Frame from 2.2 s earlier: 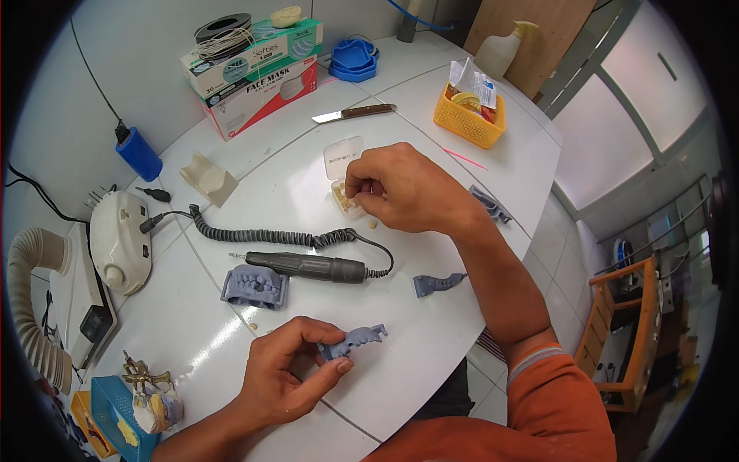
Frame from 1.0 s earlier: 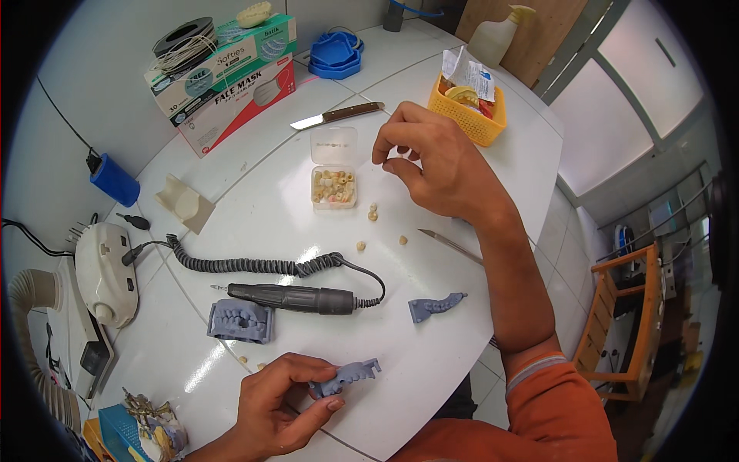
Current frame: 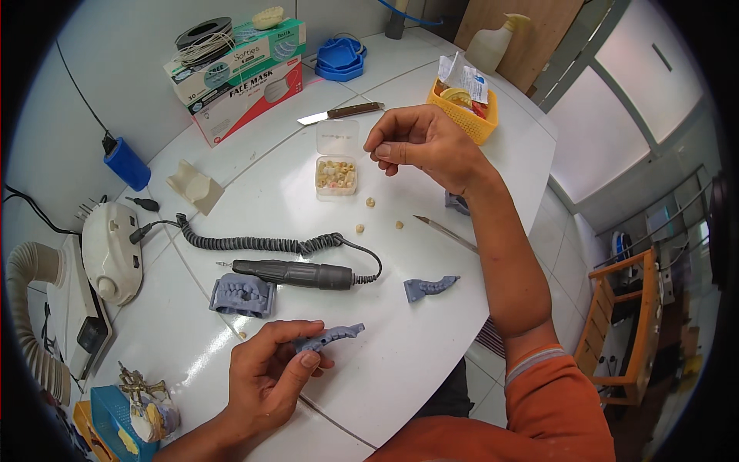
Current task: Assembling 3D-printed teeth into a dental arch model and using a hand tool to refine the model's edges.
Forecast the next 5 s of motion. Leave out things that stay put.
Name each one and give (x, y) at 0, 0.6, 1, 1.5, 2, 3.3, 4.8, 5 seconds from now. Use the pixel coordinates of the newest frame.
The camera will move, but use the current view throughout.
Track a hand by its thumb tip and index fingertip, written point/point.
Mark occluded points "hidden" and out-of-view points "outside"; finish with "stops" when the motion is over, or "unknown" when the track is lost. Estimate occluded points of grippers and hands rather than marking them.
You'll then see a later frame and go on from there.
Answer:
grey 3D-printed dental arch model: (329, 337) (333, 331) (328, 322) (332, 319) (335, 324) (338, 347) stops
small clear plastic box of teeth: (336, 174) (336, 174) (336, 174) (336, 174) (336, 174) (345, 197) stops
small beige tooth crown: (372, 154) (387, 149) (395, 147) stops
left hand: (312, 352)/(315, 327) (313, 337)/(321, 324) (324, 339)/(320, 312) (322, 337)/(320, 308) (325, 343)/(325, 315) (330, 361)/(330, 336) (325, 365)/(331, 342) (325, 365)/(330, 342)
right hand: (376, 157)/(367, 150) (399, 185)/(394, 176) (429, 149)/(416, 138) (404, 150)/(389, 144) (361, 158)/(350, 152) (371, 199)/(352, 186) (377, 195)/(357, 194) (378, 193)/(362, 194)

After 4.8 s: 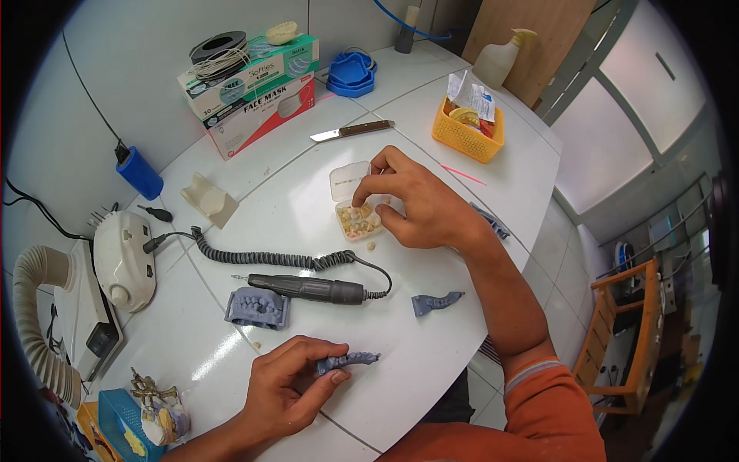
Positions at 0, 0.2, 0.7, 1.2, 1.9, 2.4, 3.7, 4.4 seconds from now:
grey 3D-printed dental arch model: (349, 360) (349, 361) (349, 361) (349, 361) (349, 361) hidden (353, 335) (358, 345)
right hand: (386, 212)/(368, 211) (388, 211)/(373, 212) (391, 207)/(374, 212) (386, 210)/(369, 216) (393, 204)/(380, 217) (395, 209)/(372, 223) (388, 347)/(392, 326) (374, 354)/(379, 335)

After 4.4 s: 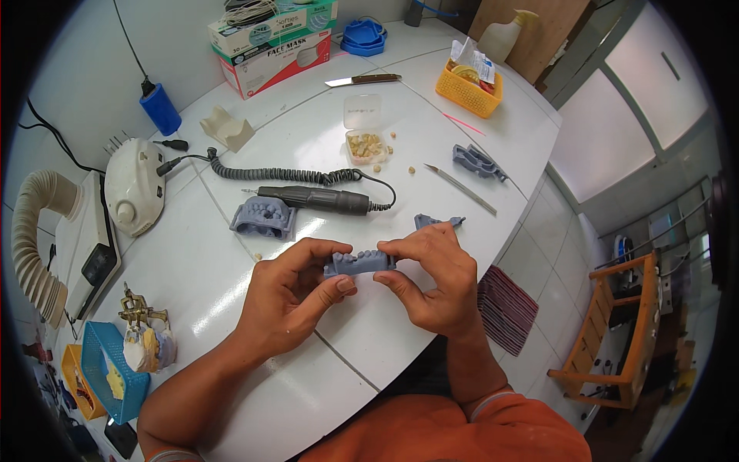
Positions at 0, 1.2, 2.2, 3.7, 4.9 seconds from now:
grey 3D-printed dental arch model: (360, 263) (356, 268) (359, 280) (365, 283) (367, 285)
left hand: (348, 279)/(346, 254) (350, 287)/(350, 263) (358, 302)/(344, 270) (357, 307)/(348, 271) (358, 308)/(360, 276)
right hand: (376, 275)/(382, 249) (381, 279)/(368, 266) (378, 282)/(389, 268) (377, 292)/(379, 266) (372, 294)/(385, 264)

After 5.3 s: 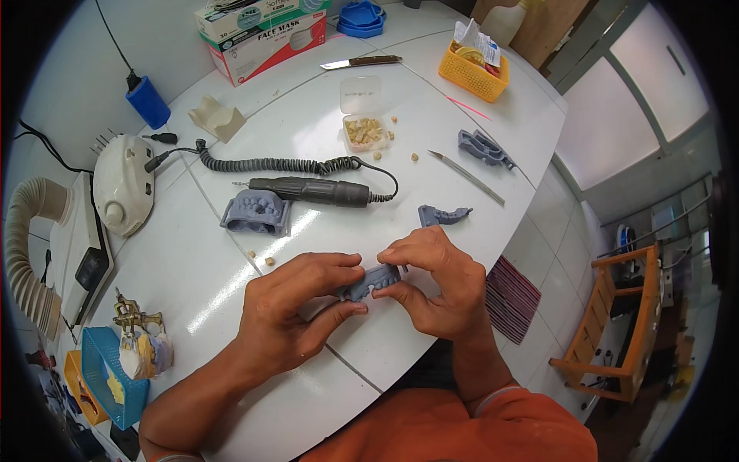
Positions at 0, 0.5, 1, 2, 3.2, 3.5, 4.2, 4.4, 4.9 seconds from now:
grey 3D-printed dental arch model: (369, 282) (365, 283) (352, 300) (324, 259) (336, 276) (340, 278) (354, 293) stops
metal scalpel: (468, 177) (468, 177) (468, 177) (459, 170) (380, 294) (381, 296) (368, 297) (367, 299) (366, 303)
left hand: (358, 308)/(358, 273) (360, 308)/(356, 261) (350, 313)/(353, 292) (341, 291)/(340, 210) (347, 316)/(336, 215) (351, 323)/(347, 222) (382, 348)/(360, 241) (381, 345)/(359, 240) (378, 343)/(362, 246)
right hand: (374, 291)/(387, 255) (378, 288)/(388, 263) (382, 296)/(375, 292) (478, 183)/(475, 168) (391, 299)/(382, 280) (388, 301)/(378, 284) (372, 303)/(379, 296) (372, 306)/(379, 298) (377, 311)/(379, 303)

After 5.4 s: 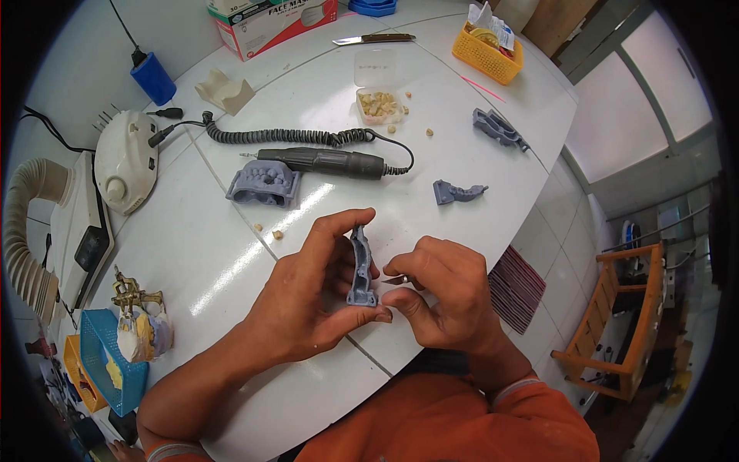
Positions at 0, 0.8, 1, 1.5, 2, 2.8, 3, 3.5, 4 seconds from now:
grey 3D-printed dental arch model: (361, 268) (360, 285) (356, 295) (349, 298) (348, 309) (355, 326) (354, 329) stops
metal scalpel: (395, 280) (436, 246) (454, 240) (388, 284) (382, 303) (385, 323) stops
left hand: (388, 320)/(368, 212) (355, 298)/(348, 283) (351, 303)/(350, 287) (348, 305)/(339, 286) (335, 313)/(348, 290) (353, 324)/(340, 319) (350, 325)/(333, 324) (352, 348)/(341, 318) (348, 348)/(339, 319)
right hand: (382, 292)/(394, 278) (447, 265)/(433, 215) (459, 271)/(462, 217) (418, 308)/(403, 278) (414, 324)/(399, 305) (418, 338)/(406, 318) stops

